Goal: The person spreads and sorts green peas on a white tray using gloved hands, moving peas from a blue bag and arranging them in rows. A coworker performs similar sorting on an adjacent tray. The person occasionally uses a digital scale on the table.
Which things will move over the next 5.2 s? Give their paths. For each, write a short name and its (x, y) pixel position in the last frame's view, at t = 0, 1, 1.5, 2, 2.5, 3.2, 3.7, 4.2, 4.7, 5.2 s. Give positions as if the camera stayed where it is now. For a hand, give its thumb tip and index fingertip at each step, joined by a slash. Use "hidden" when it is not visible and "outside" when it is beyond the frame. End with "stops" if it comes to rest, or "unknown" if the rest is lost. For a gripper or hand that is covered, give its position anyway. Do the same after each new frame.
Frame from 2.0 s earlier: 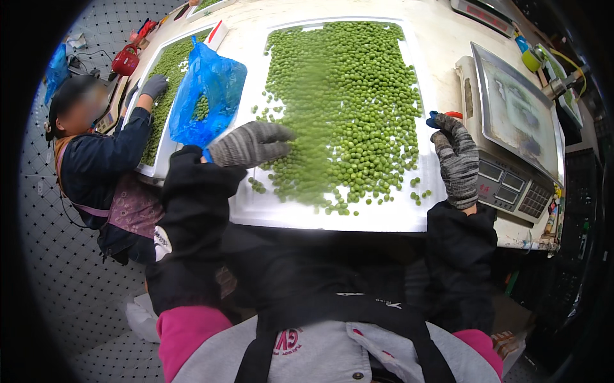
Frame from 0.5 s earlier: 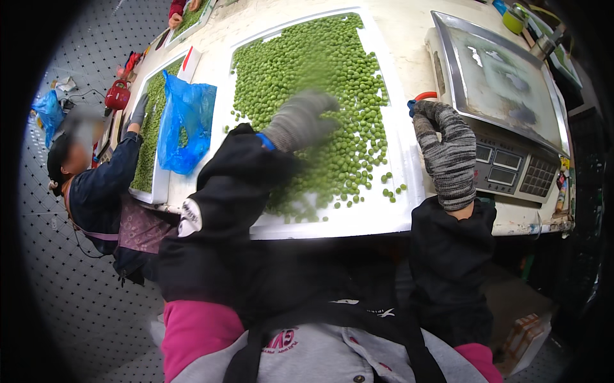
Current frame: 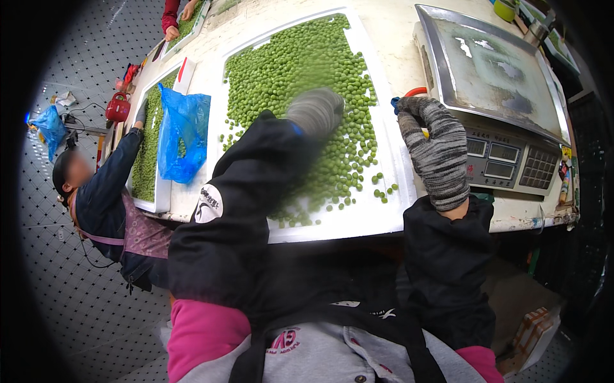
left hand: (335, 118)/(332, 113) (196, 123)/(195, 122) (261, 116)/(261, 107) (331, 118)/(333, 115) (321, 113)/(316, 112) (291, 123)/(287, 127) (311, 239)/(305, 233) (303, 255)/(298, 239) (296, 170)/(293, 158) (302, 168)/(299, 163)

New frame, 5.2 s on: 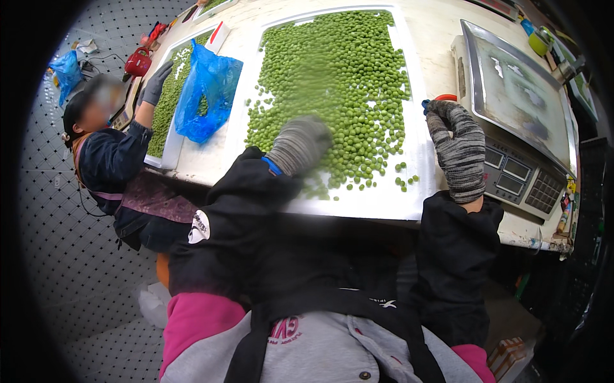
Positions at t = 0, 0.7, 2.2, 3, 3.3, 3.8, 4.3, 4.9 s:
left hand: (327, 145)/(325, 139) (327, 142)/(323, 137) (349, 144)/(348, 152) (345, 145)/(342, 150) (335, 149)/(333, 155) (298, 164)/(297, 167) (296, 235)/(296, 231) (276, 134)/(266, 108)
right hand: (431, 116)/(433, 107) (423, 119)/(424, 109) (352, 155)/(351, 140) (351, 152)/(346, 138) (349, 154)/(344, 132) (371, 128)/(369, 115) (395, 120)/(393, 108) (392, 122)/(390, 111)

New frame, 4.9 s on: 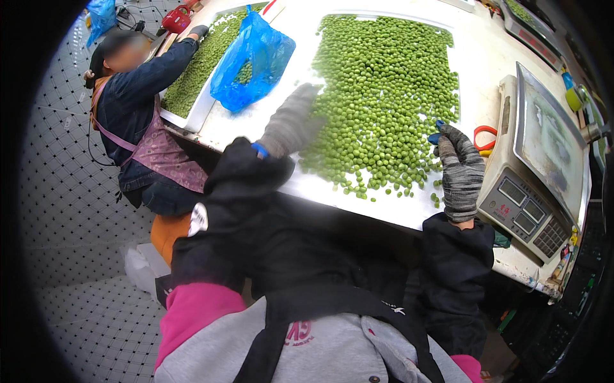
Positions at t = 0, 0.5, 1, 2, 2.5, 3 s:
left hand: (324, 121)/(318, 93) (340, 118)/(343, 105) (357, 117)/(356, 113) (397, 151)/(398, 143) (384, 141)/(384, 136) (350, 120)/(348, 94)
right hand: (442, 140)/(441, 129) (436, 140)/(435, 130) (429, 141)/(428, 130) (409, 153)/(405, 149) (411, 167)/(406, 159) (397, 219)/(391, 205)

